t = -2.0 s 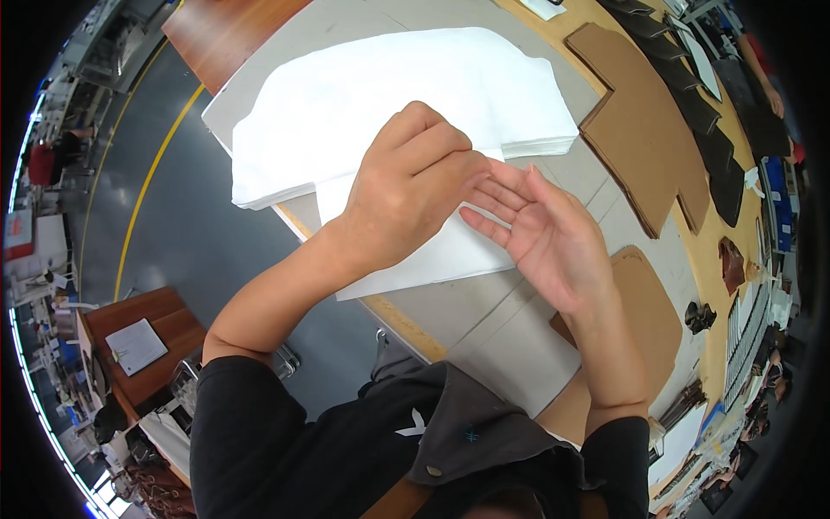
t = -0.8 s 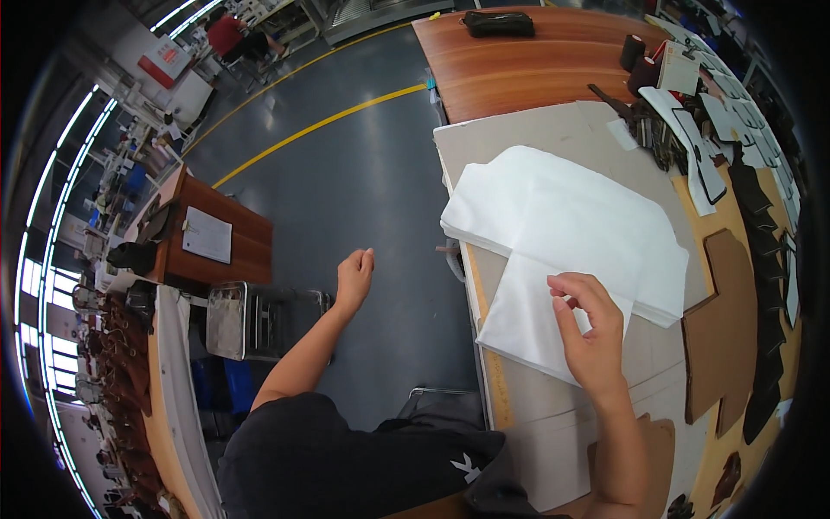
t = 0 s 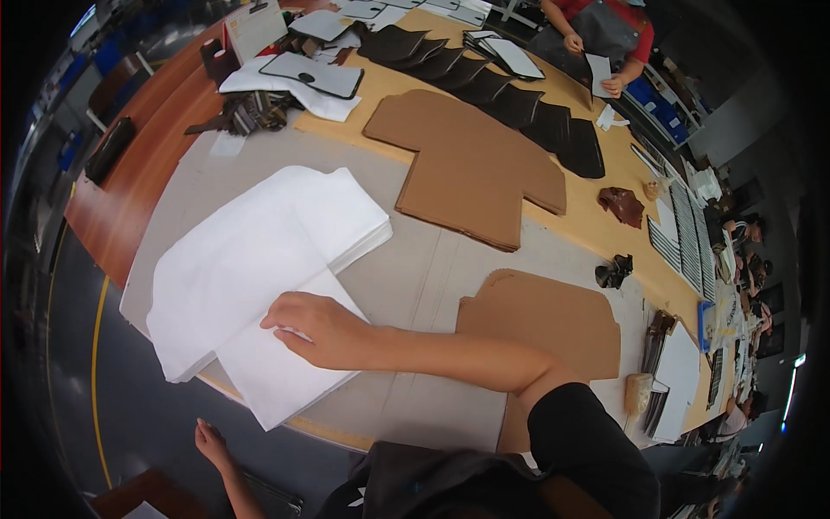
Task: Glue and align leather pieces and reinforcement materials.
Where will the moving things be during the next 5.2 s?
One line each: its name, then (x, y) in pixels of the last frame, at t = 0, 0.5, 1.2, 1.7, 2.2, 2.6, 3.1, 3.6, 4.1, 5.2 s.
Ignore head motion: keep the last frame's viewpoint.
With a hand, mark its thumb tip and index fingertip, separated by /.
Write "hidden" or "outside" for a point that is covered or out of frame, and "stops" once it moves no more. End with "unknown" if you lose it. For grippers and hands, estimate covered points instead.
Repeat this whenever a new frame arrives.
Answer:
white T-shaped reinforcement sheet: (257, 253) (257, 253) (252, 261) (249, 253) (196, 133) (239, 250) (260, 278) (261, 280) (266, 282) (499, 310)
left hand: (196, 419)/(209, 432) (158, 406)/(154, 405) (234, 332)/(235, 307) (163, 349)/(159, 335) (72, 204)/(70, 198) (146, 359)/(140, 353) (196, 391)/(171, 375) (173, 392)/(165, 377) (157, 368)/(158, 357) (365, 326)/(369, 307)
right hand: (281, 334)/(271, 328) (301, 300)/(288, 288) (306, 275)/(283, 263) (380, 202)/(367, 192) (331, 56)/(331, 49) (406, 184)/(386, 166) (307, 349)/(278, 322) (315, 377)/(283, 352) (388, 220)/(402, 191) (622, 309)/(620, 291)

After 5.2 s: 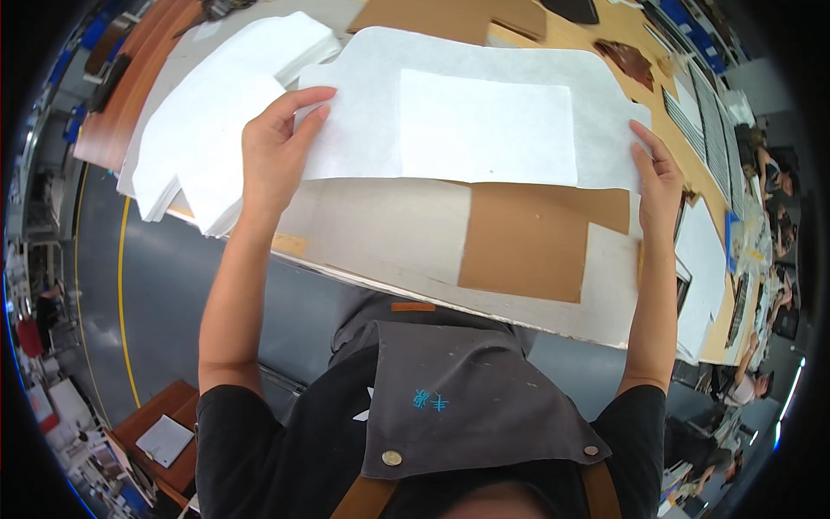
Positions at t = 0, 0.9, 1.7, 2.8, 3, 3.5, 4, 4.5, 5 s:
white T-shaped reinforcement sheet: (482, 119) (547, 149) (242, 112) (249, 119) (247, 115) (246, 117) (251, 118) (247, 122) (274, 108)
left hand: (323, 114)/(329, 98) (419, 112)/(425, 104) (129, 208)/(127, 196) (164, 223)/(165, 224) (161, 216)/(155, 211) (169, 189)/(162, 182) (193, 152)/(184, 146) (161, 218)/(155, 215) (166, 195)/(166, 179)
right hand: (633, 147)/(630, 128) (657, 198)/(657, 183) (361, 45)/(347, 31) (365, 44)/(379, 31) (361, 43)/(357, 35) (360, 51)/(355, 46) (363, 53)/(359, 48) (356, 44)/(363, 36) (402, 37)/(393, 29)

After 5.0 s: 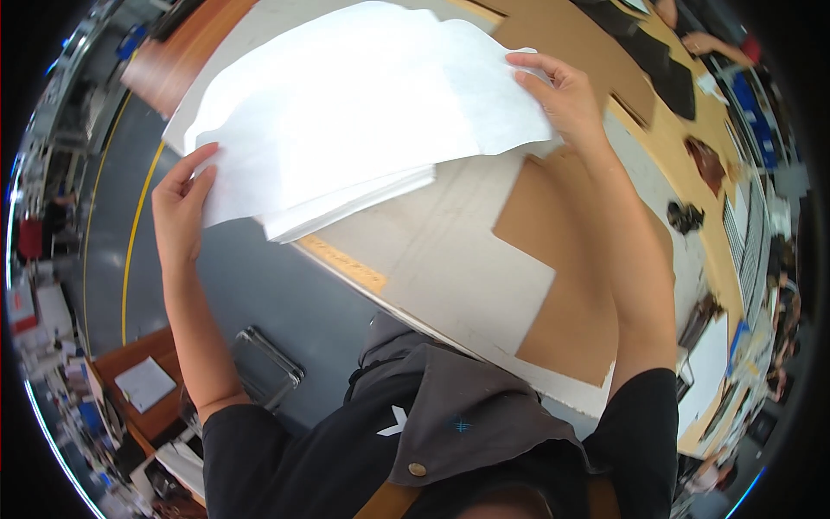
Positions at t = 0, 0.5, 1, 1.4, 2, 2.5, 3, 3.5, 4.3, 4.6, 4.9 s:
white T-shaped reinforcement sheet: (363, 110) (601, 210) (614, 238) (608, 236) (604, 244) (604, 248) (604, 247) (603, 241) (606, 243) (604, 235) (598, 239)
left hand: (212, 170)/(215, 150) (468, 149)/(479, 127) (513, 179)/(524, 166) (510, 175)/(519, 163) (510, 174)/(518, 161) (503, 169)/(504, 153) (504, 167)/(504, 151) (501, 178)/(508, 158) (499, 214)/(522, 195) (600, 306)/(621, 297) (602, 318)/(619, 307)
right hand: (518, 75)/(509, 61) (691, 256)/(692, 242) (684, 293)/(688, 282) (681, 292)/(684, 281) (672, 295)/(676, 281) (658, 301)/(674, 276) (650, 310)/(669, 275) (655, 313)/(672, 275) (653, 311)/(671, 273) stops

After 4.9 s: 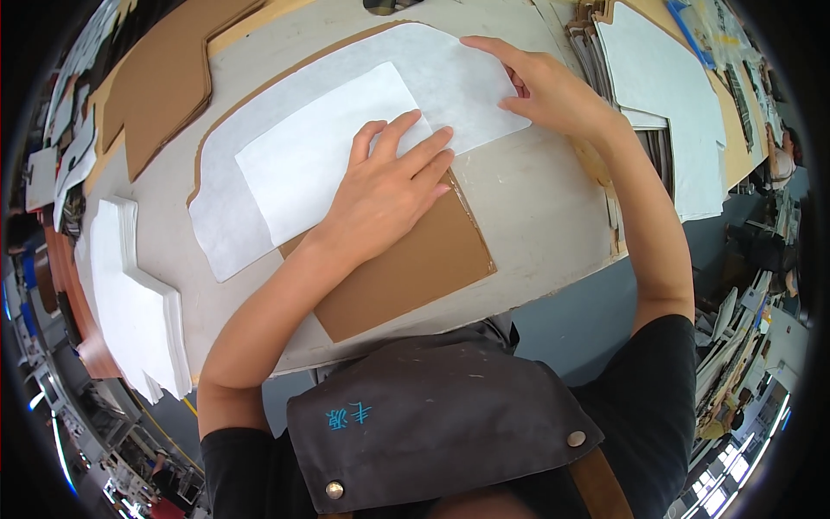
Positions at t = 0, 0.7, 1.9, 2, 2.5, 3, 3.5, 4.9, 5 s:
white T-shaped reinforcement sheet: (331, 143) (330, 140) (349, 143) (342, 144) (338, 167) (359, 160) (363, 163) (378, 175) (376, 175)
left hand: (439, 189)/(445, 157) (439, 188)/(447, 157) (252, 151)/(248, 150) (246, 158)/(241, 157) (287, 294)/(283, 297) (335, 327)/(338, 318) (324, 334)/(321, 324) (298, 91)/(294, 88) (295, 95)/(294, 87)
right hand: (510, 104)/(465, 43) (510, 99)/(467, 40) (397, 81)/(374, 50) (385, 82)/(354, 44) (500, 188)/(469, 176) (495, 264)/(482, 251) (493, 246)/(493, 234) (426, 42)/(426, 33) (431, 44)/(432, 38)

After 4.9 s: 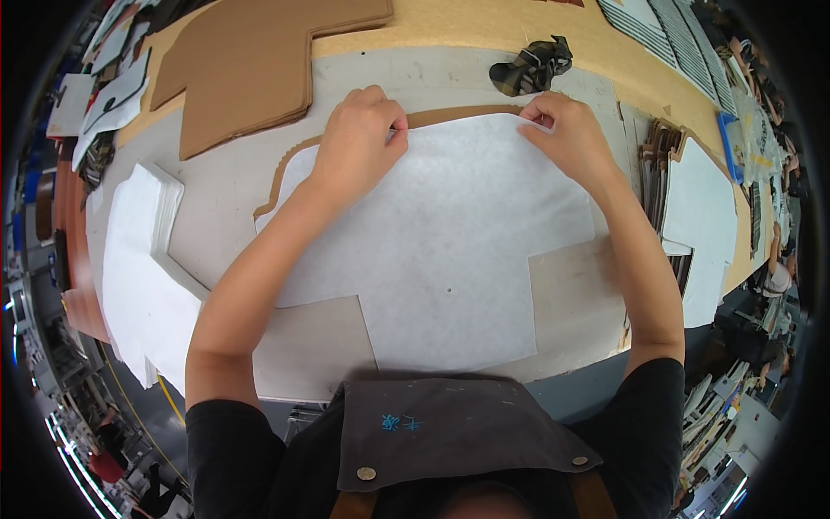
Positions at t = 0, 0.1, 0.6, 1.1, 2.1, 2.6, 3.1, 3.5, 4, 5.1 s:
crumpled camouflage cloth: (532, 67) (532, 67) (532, 67) (532, 67) (276, 209) (270, 152) (564, 39) stops
left hand: (396, 132)/(393, 128) (394, 136)/(397, 129) (391, 184)/(395, 137) (337, 226)/(315, 160) (330, 289)/(308, 251) (328, 287)/(311, 248) (364, 225)/(343, 166) (383, 195)/(376, 137) unknown
right hand: (526, 128)/(528, 118) (531, 133)/(534, 127) (530, 165)/(528, 115) (538, 174)/(543, 124) (309, 191)/(297, 180) (295, 130)/(280, 126) (569, 63)/(581, 36) (448, 163)/(440, 115) (543, 135)/(552, 95) (528, 122)/(526, 87)

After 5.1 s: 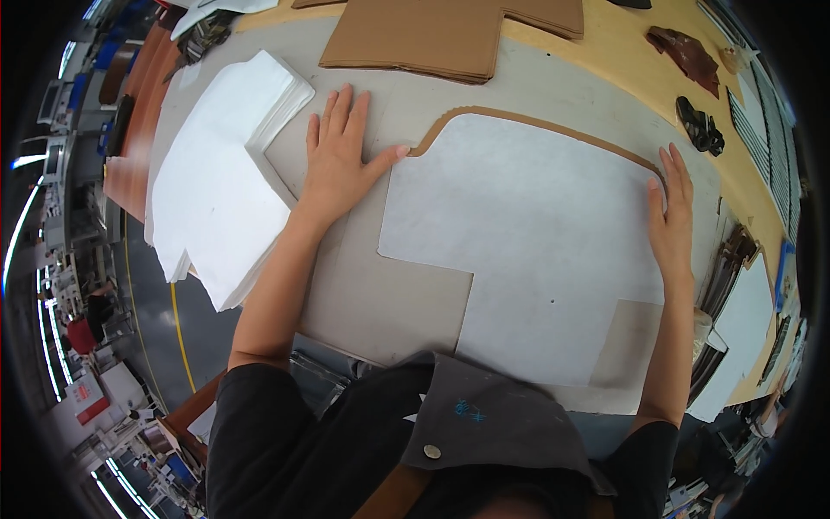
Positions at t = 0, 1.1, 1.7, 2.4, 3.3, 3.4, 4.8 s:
glue squeeze bottle: (700, 330) (700, 330) (700, 330) (700, 330) (688, 324) (687, 327) (736, 198)
left hand: (395, 143)/(365, 95) (460, 163)/(479, 127) (523, 171)/(543, 142) (433, 127)/(452, 97) (627, 194)/(653, 189) (625, 198)/(648, 194) (617, 219)/(637, 206)
right hand: (652, 180)/(660, 150) (648, 197)/(659, 167) (594, 203)/(599, 168) (641, 222)/(652, 190) (676, 332)/(709, 314) (674, 336)/(711, 316) (709, 185)/(725, 178)

